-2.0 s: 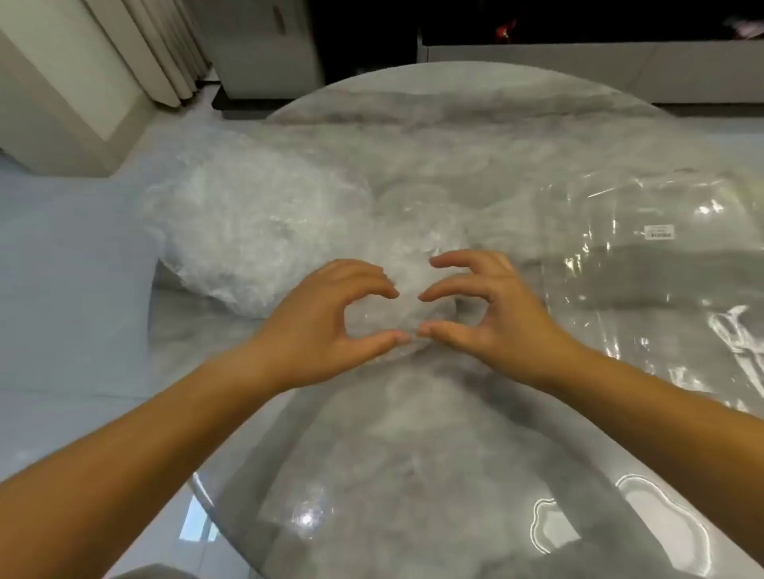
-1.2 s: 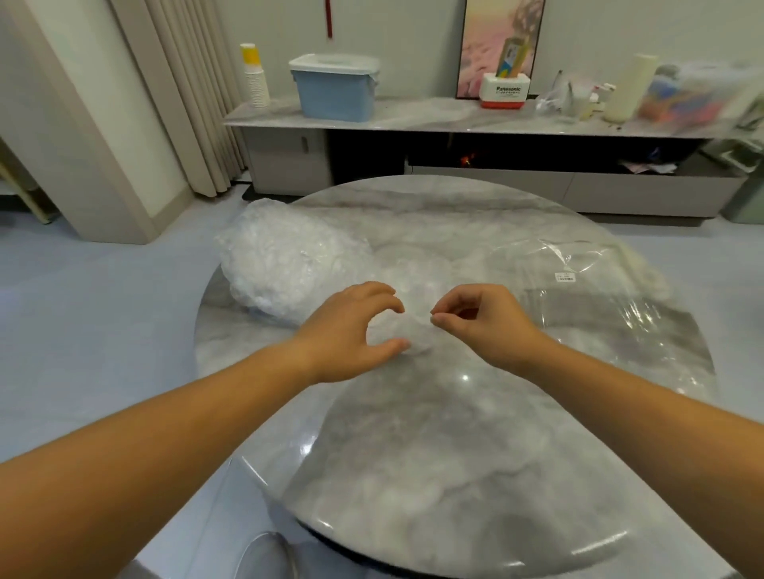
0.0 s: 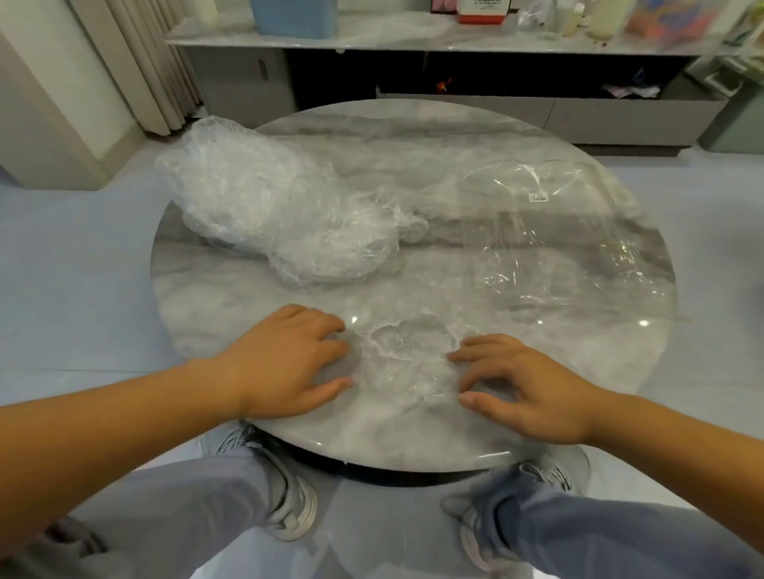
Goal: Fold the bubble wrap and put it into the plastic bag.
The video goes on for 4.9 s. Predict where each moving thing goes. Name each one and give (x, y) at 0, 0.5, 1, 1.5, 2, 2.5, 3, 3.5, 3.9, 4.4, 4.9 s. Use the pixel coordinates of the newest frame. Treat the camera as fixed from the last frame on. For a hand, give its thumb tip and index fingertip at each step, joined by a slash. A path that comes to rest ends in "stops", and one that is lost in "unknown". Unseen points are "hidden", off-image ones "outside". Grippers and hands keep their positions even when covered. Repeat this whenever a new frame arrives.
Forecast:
clear plastic wrap piece: (406, 356) (420, 360) (415, 328) (414, 332) (413, 334) (413, 327) (411, 337) (410, 346) (404, 346) (394, 350) (385, 345)
left hand: (347, 381)/(341, 357) (401, 405)/(408, 388) (394, 344)/(397, 351) (403, 333)/(388, 336) (394, 344)/(381, 317) (414, 332)/(375, 274) (378, 292)/(389, 309) (395, 343)/(381, 340) (409, 357)/(393, 334) (392, 335)/(352, 335) (376, 332)/(360, 326)
right hand: (462, 400)/(454, 397) (439, 408)/(434, 381) (427, 377)/(433, 364) (436, 331)/(435, 346) (432, 338)/(452, 316) (425, 319)/(440, 285) (442, 300)/(444, 329) (434, 343)/(436, 323) (415, 368)/(418, 369) (426, 386)/(412, 365) (409, 391)/(395, 367)

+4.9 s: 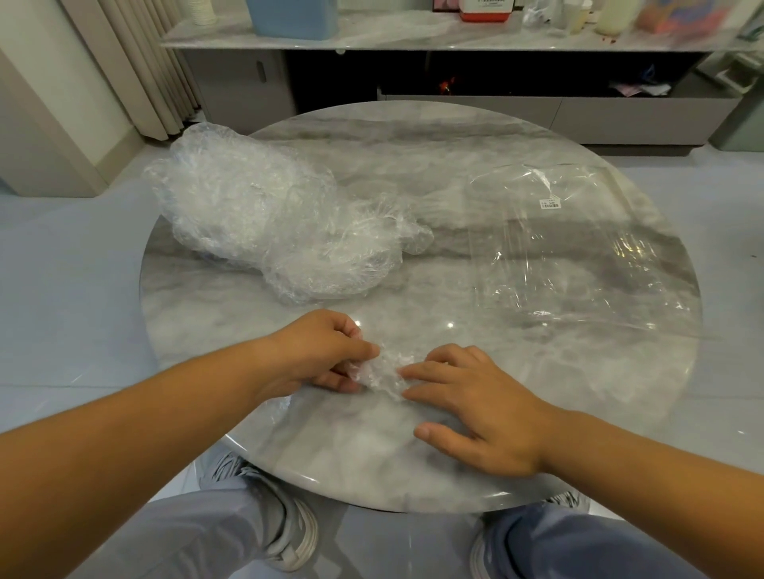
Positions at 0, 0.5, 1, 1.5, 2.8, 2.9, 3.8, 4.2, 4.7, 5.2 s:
clear plastic wrap piece: (388, 371) (411, 369) (454, 381) (449, 390) (444, 378) (435, 382) (413, 376) (408, 376) (434, 344) (538, 290)
left hand: (379, 355)/(361, 349) (399, 310)/(405, 346) (409, 313)/(424, 358) (418, 308)/(428, 366) (439, 419)/(451, 390) (438, 428)/(451, 390) (403, 363)/(411, 370) (405, 371)/(386, 337) (430, 341)/(425, 337) (535, 284)/(524, 279)
right hand: (415, 425)/(400, 394) (429, 432)/(407, 387) (462, 340)/(482, 346) (449, 389)/(481, 389) (454, 322)/(449, 352) (458, 311)/(440, 349) (427, 438)/(415, 419) (433, 448)/(408, 408) (448, 333)/(441, 348) (561, 269)/(541, 295)

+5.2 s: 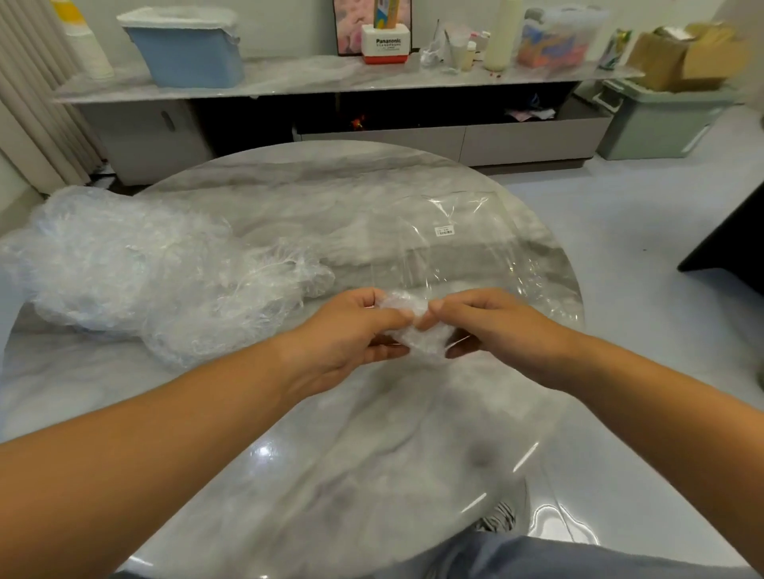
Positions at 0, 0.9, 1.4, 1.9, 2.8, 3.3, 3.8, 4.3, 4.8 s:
clear plastic wrap piece: (418, 325) (468, 341) (462, 338) (448, 344) (469, 282) (458, 305) (457, 280) stops
clear plastic bag with label: (477, 263) (477, 272) (479, 269) (445, 272) (438, 264) (438, 278) (440, 265) (434, 262) (437, 268)
left hand: (414, 319)/(410, 313) (445, 361)/(433, 334) (444, 354)/(434, 296) (458, 357)/(432, 283) (429, 383)/(403, 324) (390, 386)/(377, 346) (438, 354)/(421, 313) (434, 366)/(436, 324) (317, 334)/(316, 283)
right hand: (429, 304)/(416, 331) (500, 297)/(478, 348) (500, 288)/(465, 339) (465, 292)/(430, 337) (505, 248)/(474, 284) (470, 296)/(464, 317) (488, 270)/(452, 301) (497, 269)/(491, 300) (402, 306)/(401, 327)

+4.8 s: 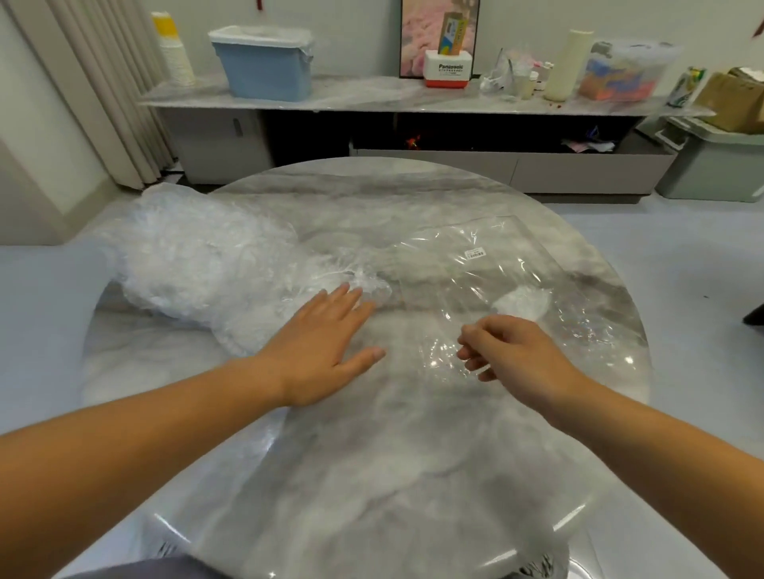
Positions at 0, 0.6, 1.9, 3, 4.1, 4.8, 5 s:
clear plastic wrap piece: hidden (320, 304) (388, 347) (339, 454) (354, 451) (353, 456) (354, 459)
small clump of clear plastic wrap: (286, 301) (286, 301) (299, 313) (282, 329) (258, 345) stops
left hand: (382, 347)/(378, 296) (282, 391)/(293, 349) (314, 329)/(329, 338) (269, 359)/(265, 330) (304, 511)/(324, 476) (316, 484)/(326, 483) (314, 517)/(307, 490)
right hand: (465, 329)/(461, 350) (314, 342)/(318, 336) (369, 443)/(366, 407) (379, 519)/(360, 474) (420, 501)/(429, 477) (370, 553)/(383, 503) (387, 538)/(412, 513)

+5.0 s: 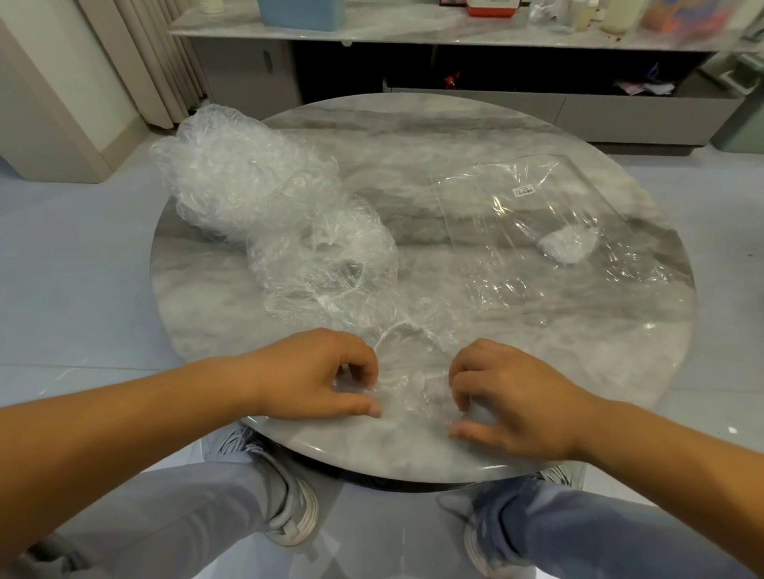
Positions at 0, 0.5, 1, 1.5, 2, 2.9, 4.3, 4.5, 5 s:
clear plastic wrap piece: (414, 364) (415, 351) (413, 355) (410, 357) (411, 358) (405, 366) (381, 365) (388, 365) (414, 372)
left hand: (382, 406)/(370, 389) (382, 346)/(362, 364) (377, 369)/(357, 355) (392, 355)/(383, 333) (391, 310)/(391, 320) (377, 368)/(370, 349) (365, 355)/(349, 351) (373, 346)/(362, 344) (392, 370)/(414, 361)
right hand: (445, 429)/(465, 413) (450, 360)/(483, 388) (446, 376)/(464, 362) (426, 359)/(413, 357) (436, 319)/(438, 320) (438, 349)/(461, 349) (411, 429)/(396, 381) (409, 425)/(395, 380) (438, 426)/(418, 393)

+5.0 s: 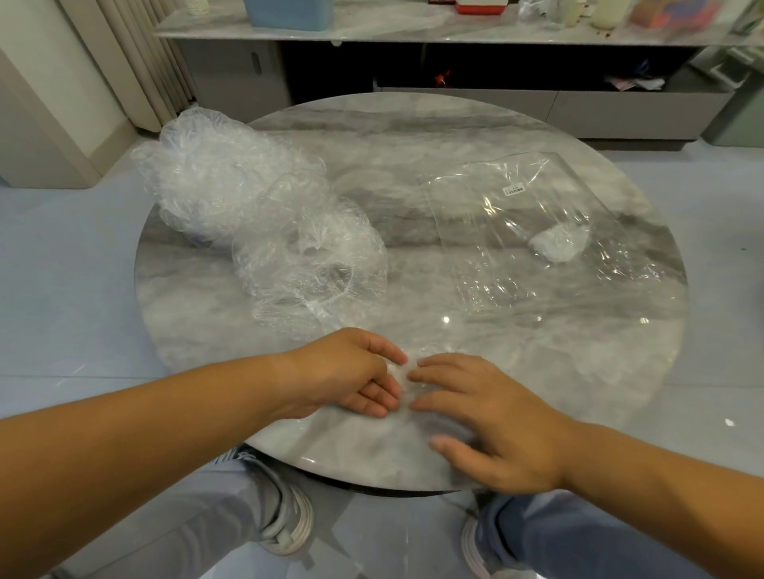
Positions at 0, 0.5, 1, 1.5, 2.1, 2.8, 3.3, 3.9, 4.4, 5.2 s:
clear plastic wrap piece: (403, 377) (418, 363) (388, 365) (386, 368) (386, 372) (391, 373) (390, 373) (394, 382) (395, 379) (576, 236)
left hand: (381, 376)/(404, 365) (374, 364)/(401, 356) (378, 343)/(407, 366) (379, 342)/(375, 331) (369, 366)/(385, 351) (369, 459)/(392, 361) (373, 461)/(392, 360) (386, 366)/(399, 356) (380, 383)/(372, 356) (513, 271)/(512, 289)
right hand: (428, 432)/(408, 399) (420, 354)/(443, 336) (394, 401)/(380, 382) (398, 439)/(388, 385) (400, 457)/(382, 378) (402, 454)/(384, 378) (400, 456)/(385, 378) (411, 436)/(389, 391) (411, 367)/(416, 350) (576, 231)/(617, 222)

